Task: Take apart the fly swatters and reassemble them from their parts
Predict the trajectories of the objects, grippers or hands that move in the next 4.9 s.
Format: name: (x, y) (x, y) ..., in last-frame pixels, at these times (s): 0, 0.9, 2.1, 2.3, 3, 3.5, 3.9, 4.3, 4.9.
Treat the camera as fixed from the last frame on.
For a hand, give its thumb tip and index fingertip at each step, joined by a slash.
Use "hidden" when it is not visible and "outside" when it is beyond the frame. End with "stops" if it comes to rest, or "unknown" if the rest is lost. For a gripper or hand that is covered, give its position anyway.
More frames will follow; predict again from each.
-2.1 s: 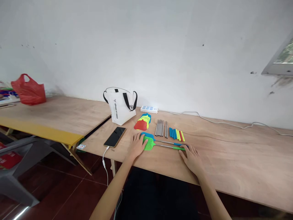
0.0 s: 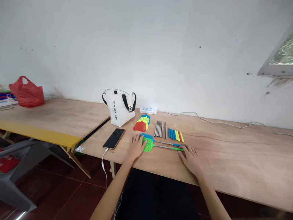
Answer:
pair of green and blue fly swatters: (161, 145) (161, 147) (216, 143) stops
left hand: (146, 141)/(144, 136) (147, 142)/(146, 138) (146, 139)/(146, 141) (147, 140)/(146, 140) (147, 142)/(146, 140) (147, 142)/(147, 140) (147, 142)/(147, 140) (147, 139)/(142, 133) (146, 128)/(136, 123)
right hand: (180, 151)/(179, 149) (180, 152)/(179, 153) (228, 157)/(228, 161) (226, 157)/(228, 158) (199, 150)/(196, 144) (180, 152)/(183, 142) (179, 151)/(183, 140) (178, 147)/(181, 138) (179, 147)/(180, 139)

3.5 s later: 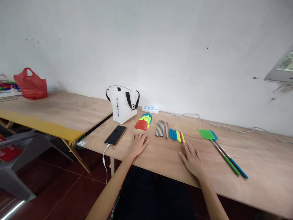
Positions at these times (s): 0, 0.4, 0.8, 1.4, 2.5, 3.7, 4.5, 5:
red swatter head: (141, 125) (141, 125) (141, 125) (142, 124) (146, 125) (138, 140) (134, 138) (134, 138)
yellow swatter head: (144, 120) (144, 120) (144, 120) (144, 120) (148, 131) (145, 139) stops
left hand: (148, 140)/(148, 138) (148, 141)/(148, 138) (148, 137)/(144, 132) (147, 127)/(138, 121) (150, 130)/(142, 117) (141, 144)/(143, 136) (157, 140)/(161, 135) (166, 142)/(171, 136)
right hand: (181, 153)/(184, 143) (180, 151)/(184, 141) (179, 147)/(182, 139) (180, 148)/(181, 140) (179, 148)/(180, 140) (184, 148)/(182, 141) stops

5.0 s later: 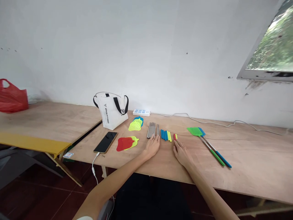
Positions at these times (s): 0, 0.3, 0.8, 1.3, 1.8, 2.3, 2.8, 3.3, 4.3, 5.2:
red handle grip: (174, 137) (175, 137) (175, 137) (176, 139) (177, 144) (176, 146) (168, 151) (168, 151) (160, 155) (160, 154)
yellow handle grip: (176, 136) (176, 136) (176, 136) (178, 138) (181, 144) (180, 147) (174, 144) (174, 144) (174, 144) (171, 149)
metal rod: (158, 130) (159, 136) (168, 161) (155, 152) (154, 153) (153, 151) (153, 151) (153, 151) (147, 154) (146, 155)
metal rod: (157, 130) (158, 137) (170, 172) (154, 150) (152, 151) (152, 148) (153, 149) (153, 149) (153, 149) (152, 152)
left hand: (157, 143)/(162, 137) (159, 153)/(163, 145) (164, 170)/(171, 169) (151, 152)/(159, 149) (154, 153)/(156, 149) (155, 154)/(154, 152) (152, 151)/(153, 152) (152, 151)/(153, 152) (156, 155)/(156, 155) (156, 153)/(151, 153)
right hand: (175, 147)/(173, 141) (175, 147)/(173, 141) (175, 147)/(173, 141) (178, 146)/(176, 142) (180, 149)/(179, 151) (180, 151)/(179, 147) (175, 152)/(173, 152) (175, 153)/(172, 151) (167, 156)/(165, 156) (179, 151)/(173, 149)

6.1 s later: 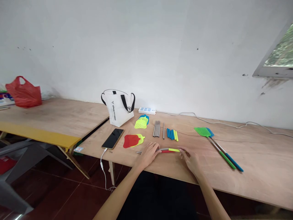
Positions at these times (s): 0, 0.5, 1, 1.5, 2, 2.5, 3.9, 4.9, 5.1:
red handle grip: (166, 152) (166, 152) (166, 152) (166, 152) (169, 153) (169, 147) (172, 147) (175, 151) (177, 152)
yellow handle grip: (174, 150) (168, 156) (168, 155) (172, 151) (172, 156) (172, 152) (170, 151) (174, 153) (174, 153)
metal rod: (151, 152) (151, 152) (155, 150) (158, 148) (156, 148) (157, 145) (160, 146) (161, 148) (162, 147)
metal rod: (160, 149) (157, 154) (155, 155) (158, 150) (157, 151) (159, 148) (157, 148) (161, 148) (161, 148)
left hand: (161, 151)/(160, 152) (164, 156)/(162, 156) (164, 158)/(165, 154) (156, 151)/(161, 150) (161, 153)/(161, 152) (151, 148)/(155, 147) (151, 151)/(159, 147) (135, 143)/(127, 135) (135, 143)/(129, 131)
right hand: (181, 149)/(177, 148) (173, 155)/(169, 155) (170, 157)/(168, 154) (175, 152)/(174, 152) (172, 156)/(171, 155) (176, 156)/(170, 151) (177, 154)/(171, 150) stops

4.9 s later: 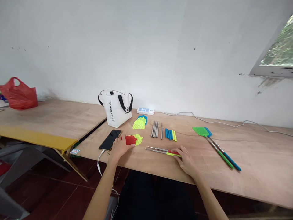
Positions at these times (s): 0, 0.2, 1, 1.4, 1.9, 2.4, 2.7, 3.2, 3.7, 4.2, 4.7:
red swatter head: (130, 141) (131, 141) (140, 137) (140, 137) (140, 138) (141, 137) (141, 137) (143, 137) (151, 144) (156, 149) (150, 143)
red handle grip: (174, 152) (176, 152) (178, 149) (178, 150) (177, 151) (176, 152) (176, 151) (177, 153) (196, 162) (198, 166) (192, 157)
metal rod: (159, 149) (160, 148) (162, 142) (162, 144) (161, 145) (161, 144) (162, 144) (163, 147) (172, 154) (173, 157) (168, 150)
left hand: (133, 144)/(125, 136) (133, 144)/(127, 132) (142, 134)/(141, 131) (142, 134)/(141, 131) (142, 136)/(141, 132) (143, 135)/(142, 132) (144, 135)/(142, 130) (145, 137)/(143, 132) (154, 144)/(152, 140) (160, 149)/(158, 147) (153, 143)/(151, 142)

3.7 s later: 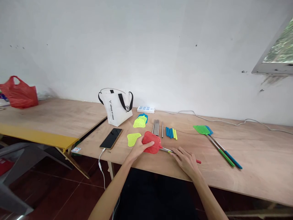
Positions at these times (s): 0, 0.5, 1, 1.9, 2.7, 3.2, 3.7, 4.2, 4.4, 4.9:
red swatter head: (152, 142) (156, 147) (150, 142) (144, 139) (142, 143) stops
yellow swatter head: (133, 139) (133, 139) (133, 139) (133, 139) (130, 140) (129, 142) (127, 143) (123, 139) (127, 135) hidden
red handle grip: (196, 161) (198, 164) (193, 155) (176, 145) stops
yellow handle grip: (170, 152) (170, 152) (170, 152) (170, 152) (175, 156) (174, 155) (174, 152) (183, 155) (187, 156) (198, 159)
metal rod: (172, 152) (173, 156) (169, 148) (161, 142) stops
metal rod: (163, 150) (163, 150) (163, 150) (163, 150) (158, 152) (159, 153) (161, 151) (163, 147) (165, 145) (173, 146)
left hand: (155, 142)/(152, 139) (161, 147)/(159, 145) (153, 141)/(151, 140) (141, 139)/(141, 133) (131, 145)/(127, 135) (131, 147)/(124, 137) (130, 147)/(122, 139) (121, 139)/(121, 135) (128, 134)/(127, 134) (148, 133)/(147, 134)
right hand: (172, 154)/(170, 149) (173, 154)/(169, 155) (171, 153)/(169, 147) (182, 148)/(180, 145) (170, 155)/(167, 152) (171, 154)/(168, 153) (173, 152)/(170, 152) (176, 151)/(170, 148) (176, 152)/(170, 145) (178, 150)/(172, 143)

